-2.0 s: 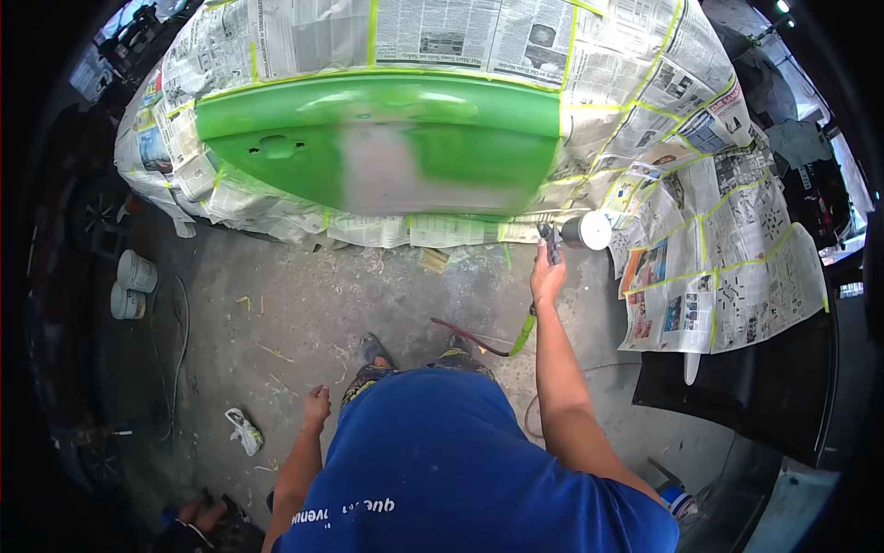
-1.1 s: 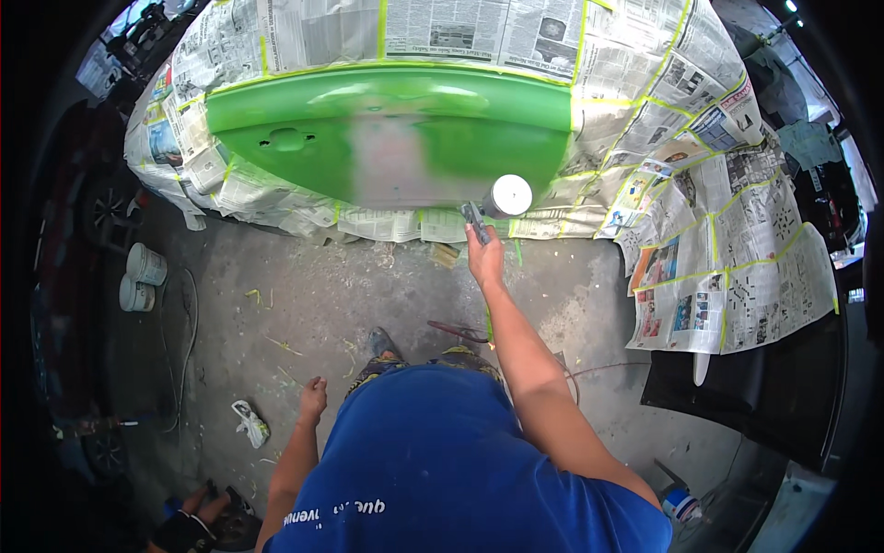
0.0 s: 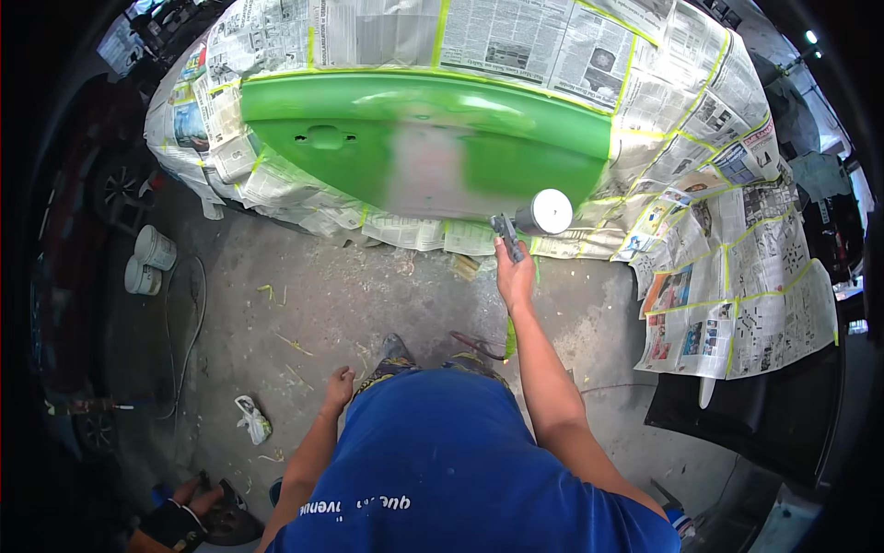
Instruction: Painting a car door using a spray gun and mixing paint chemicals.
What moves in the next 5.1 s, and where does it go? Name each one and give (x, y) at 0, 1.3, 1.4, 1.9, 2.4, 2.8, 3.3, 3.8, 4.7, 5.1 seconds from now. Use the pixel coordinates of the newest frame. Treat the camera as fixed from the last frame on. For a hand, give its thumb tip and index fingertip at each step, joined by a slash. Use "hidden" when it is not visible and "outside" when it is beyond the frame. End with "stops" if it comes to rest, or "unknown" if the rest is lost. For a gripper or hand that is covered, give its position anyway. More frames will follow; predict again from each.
spray gun with metal paint cup: (529, 221) (517, 212) (511, 207) (590, 209) (539, 155) (601, 162) (450, 98) (579, 132) (402, 112) (354, 135)
left hand: (352, 371)/(347, 369) (301, 354)/(297, 352) (301, 344)/(299, 343) (315, 347)/(313, 345) (307, 319)/(305, 319) (313, 348)/(313, 350) (294, 320)/(293, 320) (284, 314)/(284, 316) (270, 305)/(271, 306) (261, 301)/(262, 301)
right hand: (499, 241)/(506, 251) (477, 227)/(483, 241) (471, 225)/(476, 238) (549, 217)/(548, 229) (494, 177)/(500, 197) (560, 174)/(560, 202) (406, 129)/(424, 152) (529, 149)/(535, 175) (355, 144)/(374, 167) (317, 163)/(333, 182)

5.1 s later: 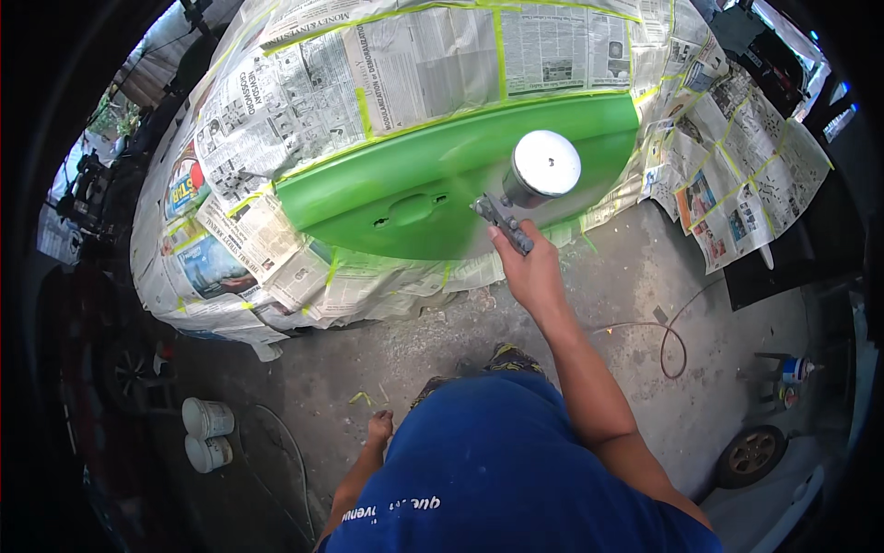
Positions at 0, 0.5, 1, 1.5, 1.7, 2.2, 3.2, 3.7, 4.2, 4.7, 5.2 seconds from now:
spray gun with metal paint cup: (525, 187) (575, 202) (567, 231) (541, 254) (525, 264) (537, 270) (536, 278) (531, 284) (511, 295) (495, 300) (495, 303)
left hand: (391, 410)/(387, 410) (387, 414)/(382, 413) (383, 403)/(381, 399) (329, 408)/(327, 407) (329, 412)/(327, 410) (338, 427)/(335, 426) (359, 461)/(355, 457) (361, 462)/(355, 458) (359, 474)/(354, 473) (342, 477)/(340, 478) (323, 474)/(322, 476)
right hand: (499, 229)/(515, 241) (539, 229)/(545, 249) (529, 252)/(534, 267) (502, 268)/(508, 279) (486, 281)/(493, 291) (503, 287)/(509, 297) (503, 295)/(510, 301) (502, 299)/(507, 305) (482, 311)/(487, 313) (470, 316)/(475, 322) (470, 317)/(474, 321)

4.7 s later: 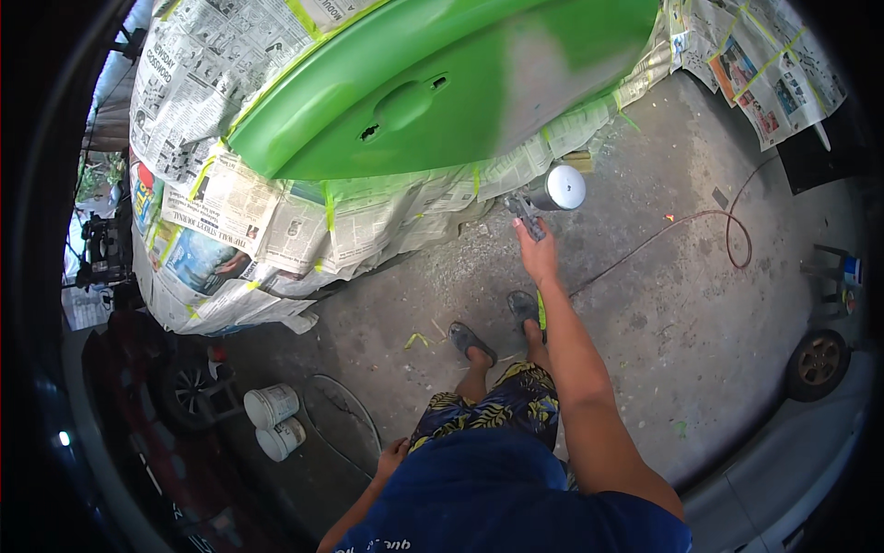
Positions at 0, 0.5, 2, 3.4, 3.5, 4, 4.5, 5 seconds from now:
spray gun with metal paint cup: (543, 196) (543, 200) (473, 211) (422, 198) (456, 195) (369, 214) (316, 191) (423, 115)
left hand: (406, 441)/(405, 440) (386, 441)/(386, 442) (383, 383)/(384, 377) (384, 384)/(387, 380) (387, 387)/(389, 383) (381, 384)/(381, 380) (395, 385)/(396, 383) (400, 381)/(402, 379)
right hand: (516, 222)/(523, 228) (516, 223)/(522, 226) (437, 253)/(456, 254) (392, 242)/(417, 245) (420, 230)/(445, 235) (352, 265)/(379, 265) (307, 261)/(341, 255) (382, 186)/(425, 192)

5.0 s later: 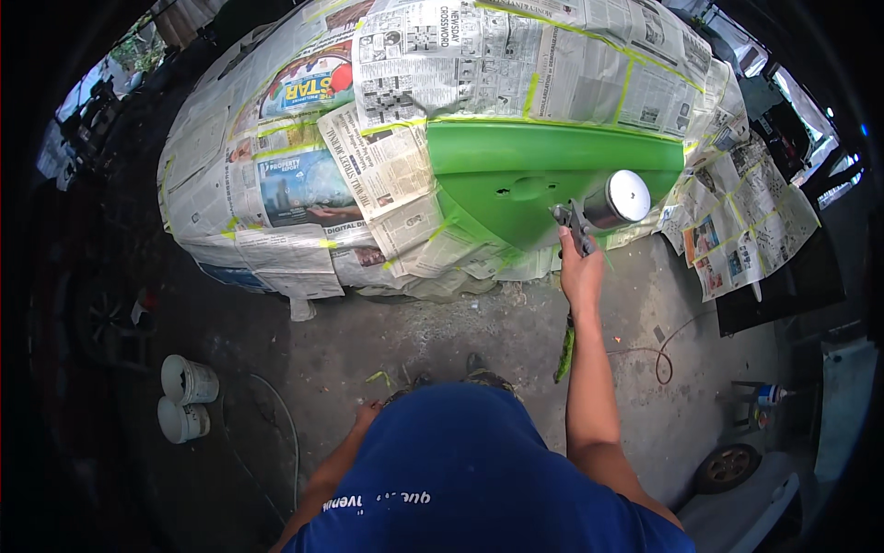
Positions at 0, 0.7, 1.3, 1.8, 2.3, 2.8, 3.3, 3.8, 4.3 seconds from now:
spray gun with metal paint cup: (601, 210) (582, 187) (534, 176) (614, 209) (585, 211) (611, 212) (614, 209) (679, 214) (660, 209)
left hand: (381, 401)/(378, 402) (375, 405)/(374, 406) (375, 394)/(373, 394) (367, 410)/(363, 405) (380, 384)/(374, 380) (369, 399)/(363, 394) (387, 381)/(381, 378) (395, 372)/(387, 370) (387, 366)/(381, 364)
right hand: (565, 229)/(570, 244) (545, 211)/(553, 228) (500, 213)/(509, 229) (580, 222)/(580, 233) (553, 230)/(551, 241) (580, 228)/(577, 243) (582, 229)/(581, 242) (652, 217)/(647, 229) (639, 218)/(631, 230)

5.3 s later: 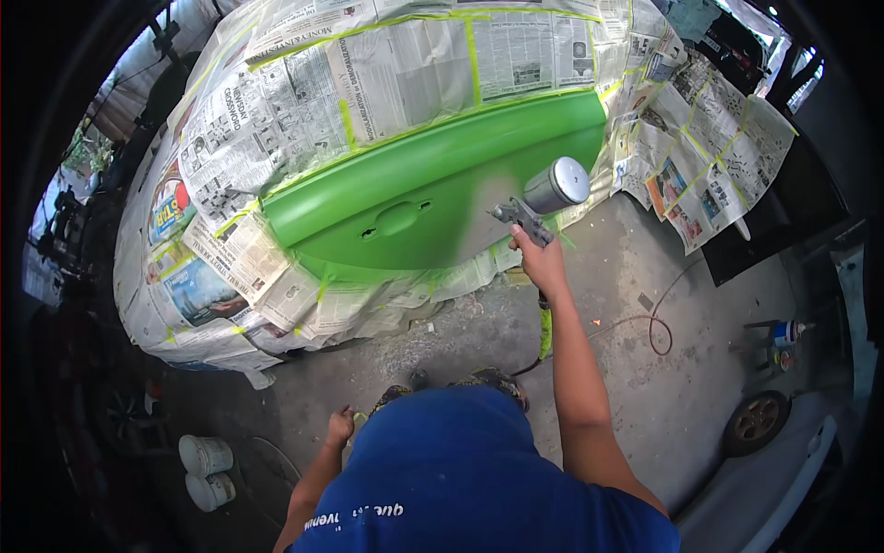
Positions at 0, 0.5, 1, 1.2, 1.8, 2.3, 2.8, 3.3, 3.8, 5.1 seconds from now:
spray gun with metal paint cup: (543, 195) (608, 194) (587, 222) (611, 227) (567, 272) (533, 273) (544, 276) (542, 279) (515, 282) (555, 266)
left hand: (350, 408)/(348, 408) (415, 451)/(415, 449) (435, 456)/(430, 456) (434, 456)/(429, 459) (445, 462)/(439, 463) (464, 516)/(453, 518) (453, 526)/(444, 528) (453, 526)/(444, 527) (460, 516)/(451, 517) (448, 483)/(442, 484)
right hand: (515, 225)/(518, 236) (579, 207)/(577, 219) (563, 242)/(560, 251) (587, 241)/(582, 255) (547, 288)/(546, 295) (515, 285)/(514, 294) (525, 284)/(522, 293) (521, 288)/(520, 296) (498, 298)/(502, 304) (535, 279)/(538, 288)

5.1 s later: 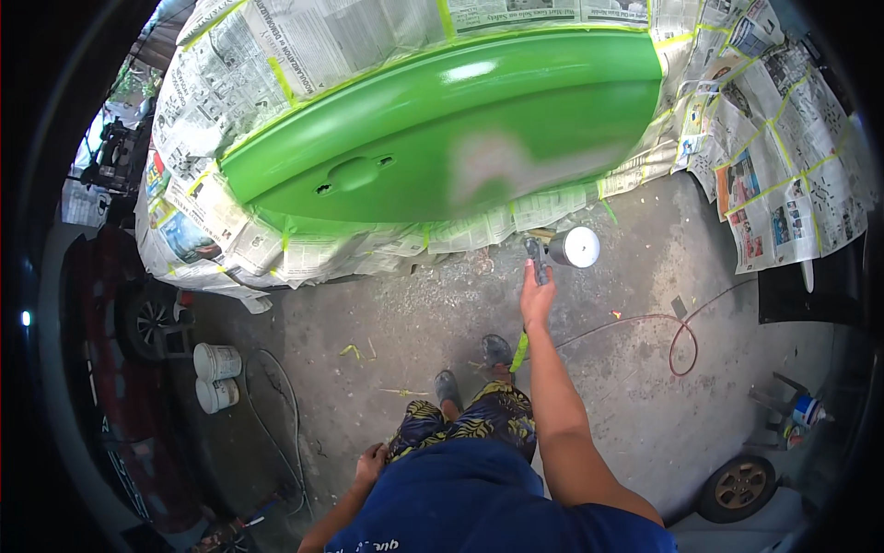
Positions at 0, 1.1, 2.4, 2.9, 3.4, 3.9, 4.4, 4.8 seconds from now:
spray gun with metal paint cup: (559, 250) (506, 237) (624, 187) (655, 297) (671, 421) (691, 460) (770, 484) (827, 429)
left hand: (383, 447)/(382, 445) (359, 415)/(363, 415) (407, 404)/(407, 402) (483, 372)/(473, 352) (617, 437)/(614, 416) (667, 469)/(639, 464) (755, 478)/(744, 471) (812, 425)/(803, 422)
right hand: (528, 261)/(533, 271) (466, 258)/(481, 267) (590, 209)/(592, 220) (612, 293)/(604, 295) (628, 430)/(629, 413) (641, 517)/(647, 507) (767, 500)/(777, 501) unknown

